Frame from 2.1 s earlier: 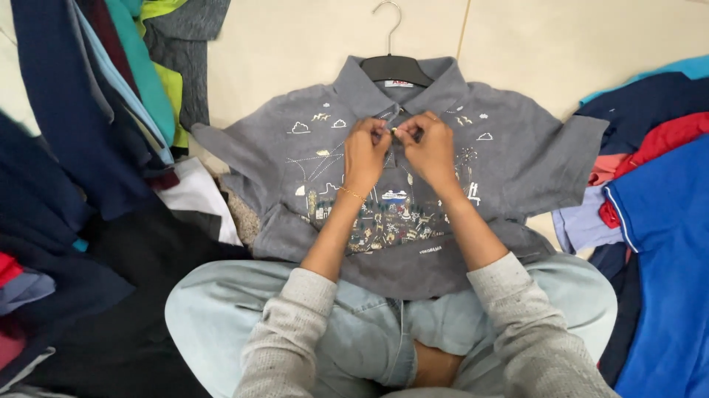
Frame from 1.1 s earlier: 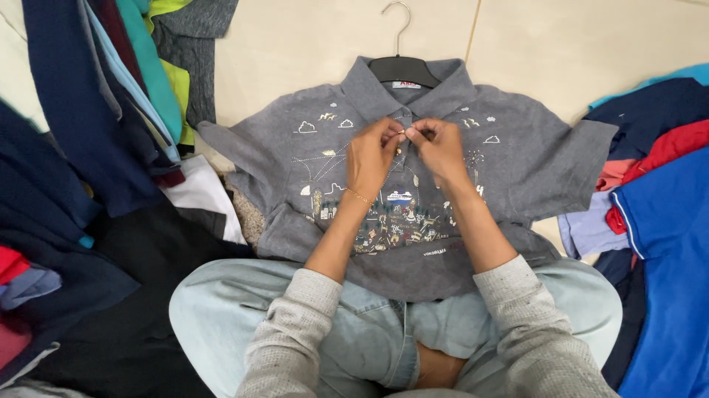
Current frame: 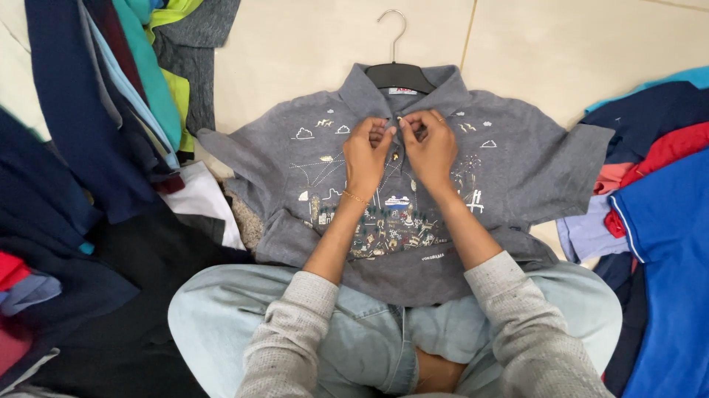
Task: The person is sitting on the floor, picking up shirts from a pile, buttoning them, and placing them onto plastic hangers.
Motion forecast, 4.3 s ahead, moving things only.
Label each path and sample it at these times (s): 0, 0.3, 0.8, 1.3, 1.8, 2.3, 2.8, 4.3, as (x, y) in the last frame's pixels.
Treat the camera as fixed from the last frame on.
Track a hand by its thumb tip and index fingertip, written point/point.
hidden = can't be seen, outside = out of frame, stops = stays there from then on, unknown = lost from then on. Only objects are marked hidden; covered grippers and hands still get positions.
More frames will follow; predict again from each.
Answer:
black plastic hanger: (397, 74) (397, 74) (397, 74) (397, 74) (397, 74) (397, 74) (397, 74) (412, 84)
left hand: (392, 129)/(386, 127) (393, 130)/(389, 124) (393, 129)/(391, 124) (396, 130)/(396, 128) (400, 131)/(399, 127) (395, 133)/(388, 131) (395, 125)/(388, 124) (337, 121)/(317, 116)
right hand: (402, 124)/(405, 124) (400, 125)/(403, 125) (394, 129)/(398, 125) (400, 125)/(398, 126) (400, 123)/(399, 124) (400, 125)/(399, 128) (408, 120)/(410, 121) (543, 262)/(549, 242)

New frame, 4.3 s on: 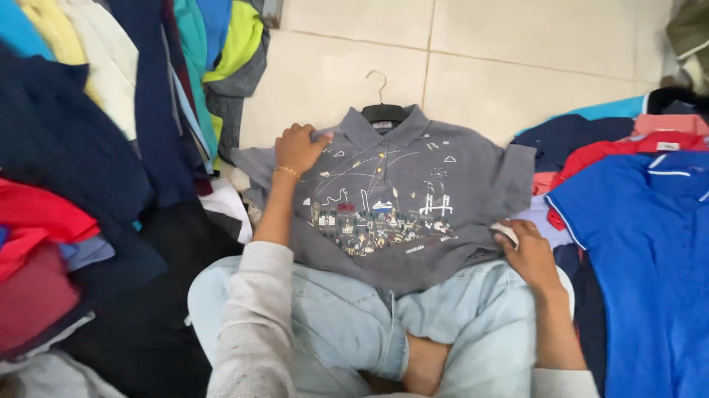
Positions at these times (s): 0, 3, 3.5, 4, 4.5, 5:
gray printed polo shirt: (379, 199) hidden outside outside outside outside
black plastic hanger: (383, 112) hidden hidden hidden outside outside
right hand: (495, 237)/(498, 224) (329, 215)/(346, 205) (222, 175)/(223, 161) outside outside outside

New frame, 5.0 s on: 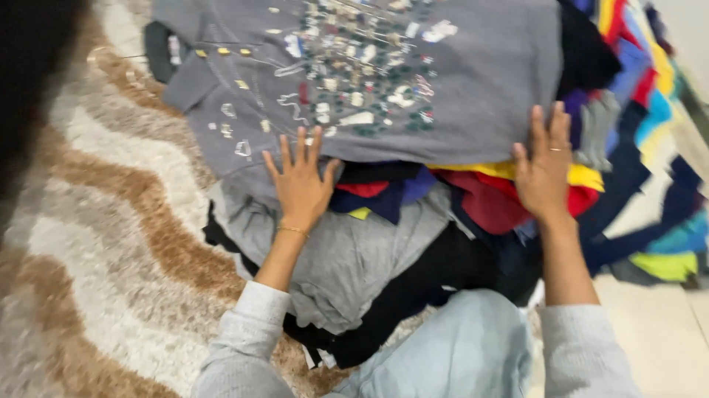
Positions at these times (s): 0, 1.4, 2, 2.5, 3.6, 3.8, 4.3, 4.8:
left hand: (337, 161)/(318, 129) outside outside outside outside outside outside (561, 362)/(562, 363)
right hand: (516, 146)/(536, 110) outside outside outside outside outside outside outside

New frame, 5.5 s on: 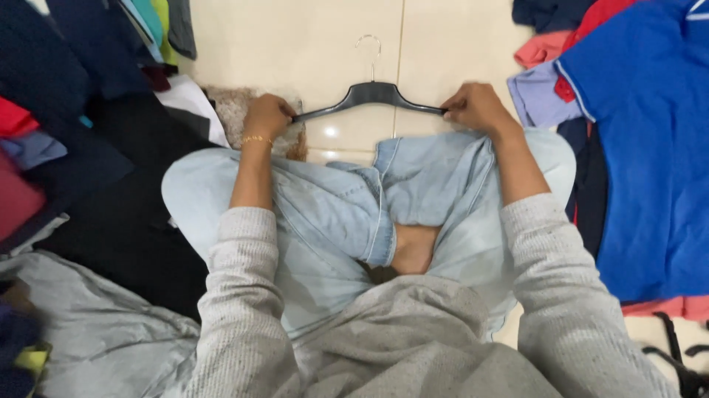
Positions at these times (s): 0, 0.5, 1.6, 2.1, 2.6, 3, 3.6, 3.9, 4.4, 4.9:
blue polo shirt with anchor logo: (659, 138) (659, 138) (659, 138) (617, 211) (613, 180) (632, 160) (613, 172) (462, 131) outside (345, 93)
left hand: (285, 119)/(293, 115) (285, 110)/(301, 105) (602, 238)/(590, 206) (616, 218)/(602, 220) (632, 164)/(638, 185) (589, 148)/(574, 162) (486, 78)/(481, 85) (108, 43)/(148, 77) outside/(17, 11) (236, 132)/(225, 104)

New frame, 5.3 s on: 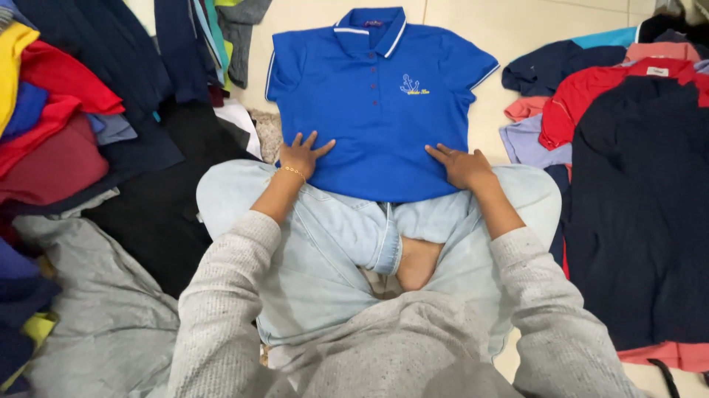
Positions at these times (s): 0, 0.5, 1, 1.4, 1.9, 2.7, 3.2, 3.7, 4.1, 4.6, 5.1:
left hand: (306, 156)/(333, 144) (334, 98)/(339, 89) (346, 24)/(349, 27) (345, 54)/(342, 31) (323, 110)/(309, 73) (367, 58)/(354, 39) (366, 100)/(373, 98) (377, 94)/(374, 92) stops
right hand: (456, 172)/(429, 149) (408, 116)/(404, 108) (349, 55)/(364, 28) (365, 68)/(354, 57) (432, 118)/(451, 80) (424, 98)/(442, 69) (400, 89)/(391, 74) (383, 98)/(385, 93) (384, 97)/(386, 92) (379, 93)/(381, 90) (375, 89)/(377, 87)

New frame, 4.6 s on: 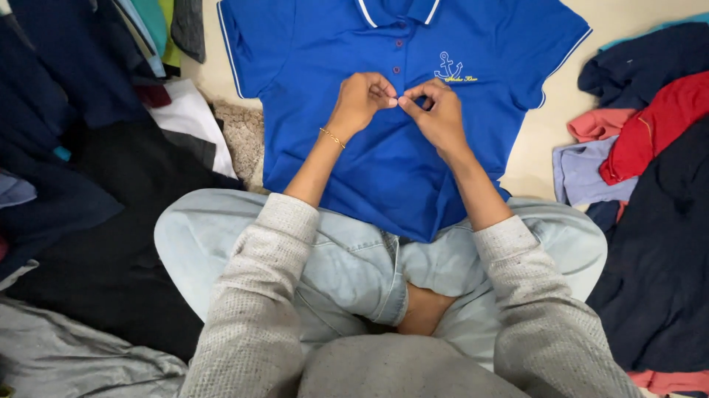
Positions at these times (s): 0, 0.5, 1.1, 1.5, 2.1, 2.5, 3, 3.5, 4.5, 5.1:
left hand: (397, 103)/(395, 95) (394, 98)/(392, 94) (396, 94)/(390, 98) (396, 98)/(390, 98) (396, 79)/(390, 79) (393, 80)/(388, 82) (381, 81)/(389, 82) (398, 81)/(391, 84) (385, 62)/(385, 61) (381, 57)/(383, 61)
right hand: (401, 101)/(405, 95) (396, 101)/(399, 101) (411, 88)/(410, 81) (400, 79)/(400, 77) (402, 75)/(400, 75) (399, 79)/(399, 79) (392, 83)/(393, 81) (409, 60)/(403, 59) (392, 61)/(394, 57) (387, 68)/(390, 68)

